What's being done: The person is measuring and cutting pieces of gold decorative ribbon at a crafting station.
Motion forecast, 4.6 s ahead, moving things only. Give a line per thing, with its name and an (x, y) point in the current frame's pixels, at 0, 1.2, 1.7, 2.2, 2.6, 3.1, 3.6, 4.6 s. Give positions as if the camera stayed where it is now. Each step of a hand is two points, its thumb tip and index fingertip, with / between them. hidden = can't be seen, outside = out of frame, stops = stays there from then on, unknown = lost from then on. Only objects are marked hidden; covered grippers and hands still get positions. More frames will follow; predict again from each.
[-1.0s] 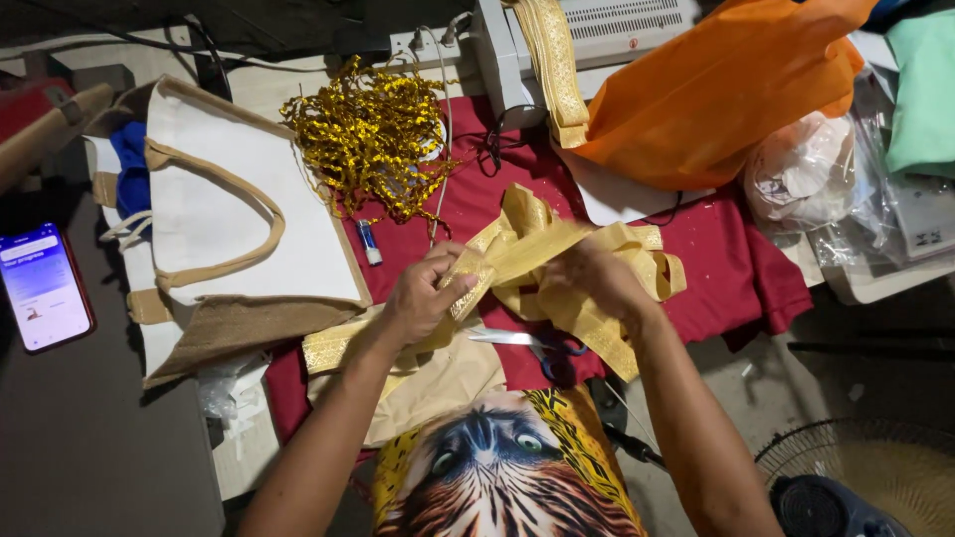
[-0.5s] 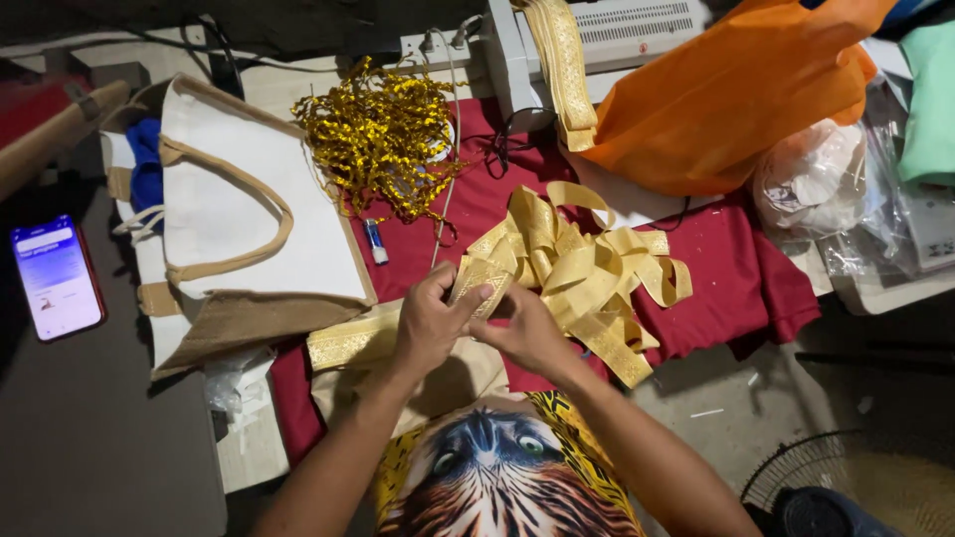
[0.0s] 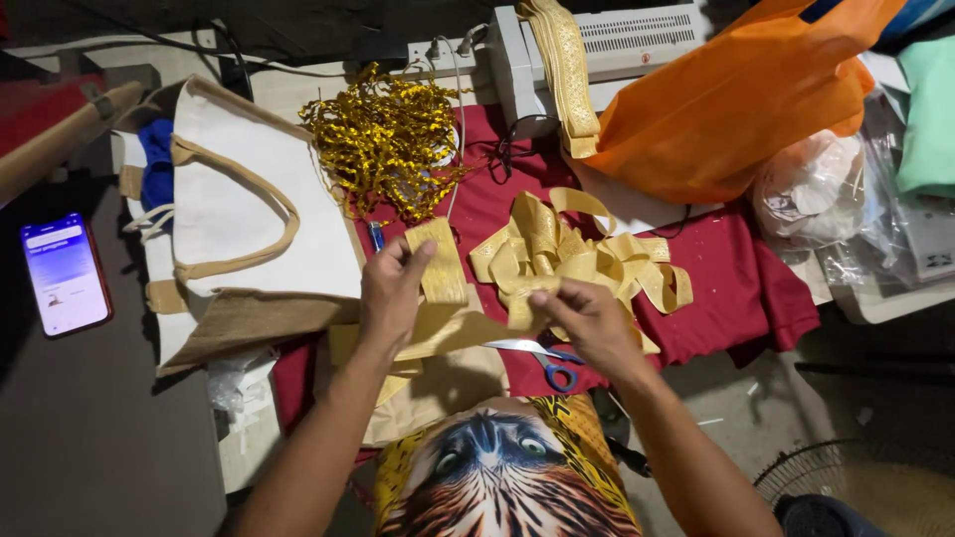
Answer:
long gold patterned ribbon: (470, 298) (389, 192) (590, 192) (524, 137) (536, 156) (537, 136) (555, 140) (607, 137)
left hand: (435, 246)/(431, 257) (261, 265)/(302, 150) (618, 135)/(670, 71) (617, 73)/(638, 49) (597, 39)/(598, 43) (623, 76)/(654, 35) (445, 174)/(461, 155) (279, 249)/(292, 234)
right hand: (539, 297)/(534, 314) (552, 255)/(544, 269) (500, 286)/(502, 246) (512, 220)/(508, 192) (548, 214)/(616, 103) (526, 231)/(554, 118) (503, 261)/(488, 175) (578, 289)/(500, 171)

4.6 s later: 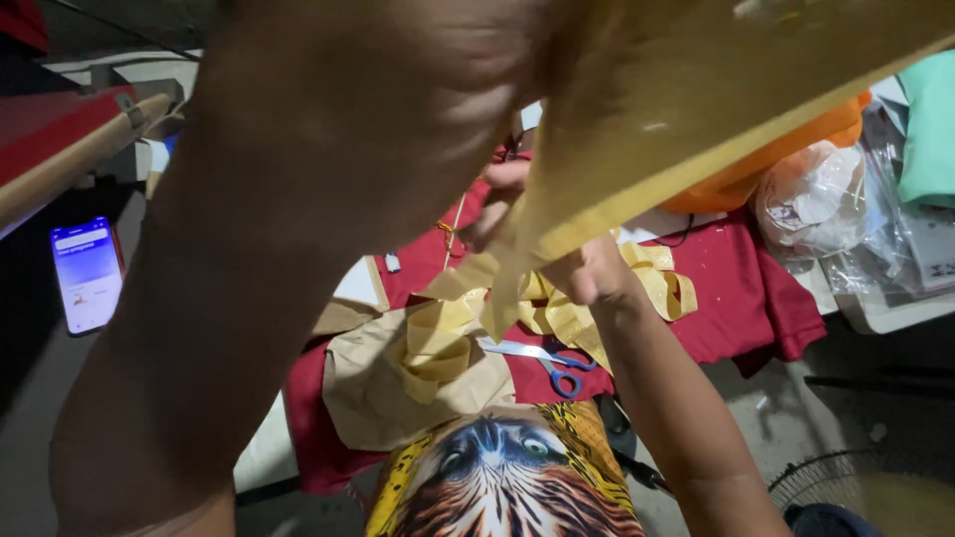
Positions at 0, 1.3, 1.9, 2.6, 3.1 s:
long gold patterned ribbon: (612, 149) (534, 150) (564, 175) (525, 176) (434, 181)
left hand: (296, 253)/(309, 239) (453, 149)/(476, 129) (513, 102)/(542, 80) outside/(439, 34) outside
right hand: (582, 295)/(508, 181) (598, 271)/(594, 262) (650, 285)/(606, 249) (520, 312)/(491, 224) (578, 295)/(544, 256)

